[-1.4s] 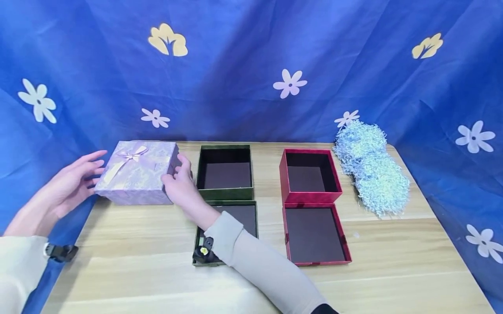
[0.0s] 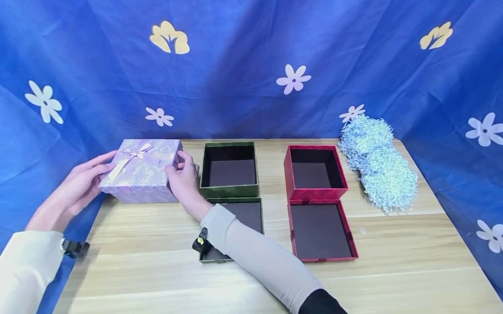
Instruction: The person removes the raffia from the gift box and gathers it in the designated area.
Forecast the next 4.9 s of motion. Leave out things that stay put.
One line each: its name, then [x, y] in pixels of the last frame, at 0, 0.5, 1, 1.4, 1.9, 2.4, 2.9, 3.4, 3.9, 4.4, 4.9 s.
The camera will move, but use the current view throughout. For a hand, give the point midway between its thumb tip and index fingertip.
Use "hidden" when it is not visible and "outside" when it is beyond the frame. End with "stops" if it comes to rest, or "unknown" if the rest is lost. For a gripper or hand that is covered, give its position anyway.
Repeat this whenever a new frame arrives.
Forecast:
purple gift box lid with ribbon bow: [142, 164] [138, 160] [123, 162] [112, 170] [95, 179] [89, 213] [105, 226] [119, 232] [128, 233] stops
left hand: [98, 159] [92, 156] [67, 168] [64, 178] [60, 193] [39, 194] [58, 215] [72, 226] [81, 229] [84, 227] [72, 208]
right hand: [158, 159] [154, 155] [141, 168] [136, 174] [134, 185] [129, 202] [127, 228] [142, 225] [147, 227] [148, 226] [141, 213]

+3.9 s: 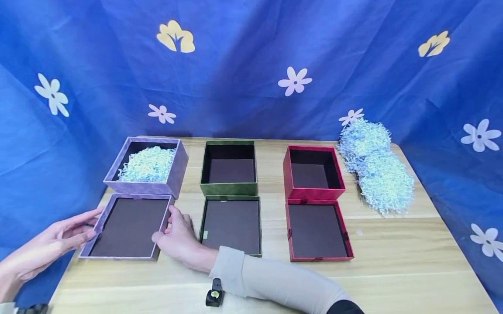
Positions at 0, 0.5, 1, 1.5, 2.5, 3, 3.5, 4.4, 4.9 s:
bunch of light blue shredded raffia: [148, 166] [148, 166] [148, 166] [148, 166] [148, 166] [135, 164] [133, 163] [135, 162] [126, 151]
left hand: [82, 222] [85, 220] [74, 201] [92, 177] [109, 169] [112, 169] [117, 168] [117, 170] [108, 171]
right hand: [148, 222] [149, 221] [143, 207] [137, 176] [117, 155] [123, 165] [121, 165] [118, 154] [115, 139]

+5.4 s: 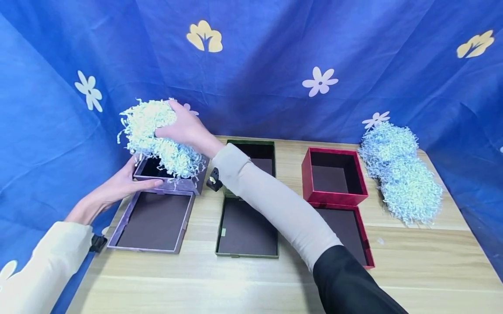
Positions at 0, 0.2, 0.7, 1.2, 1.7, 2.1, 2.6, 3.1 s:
bunch of light blue shredded raffia: [160, 138] [167, 133] [203, 122] [254, 121] [293, 131] [337, 142] [401, 171] hidden
left hand: [132, 163] [135, 160] [139, 157] [141, 156] unknown
right hand: [146, 115] [157, 107] [195, 96] [240, 97] [281, 107] [344, 124] [413, 155] unknown

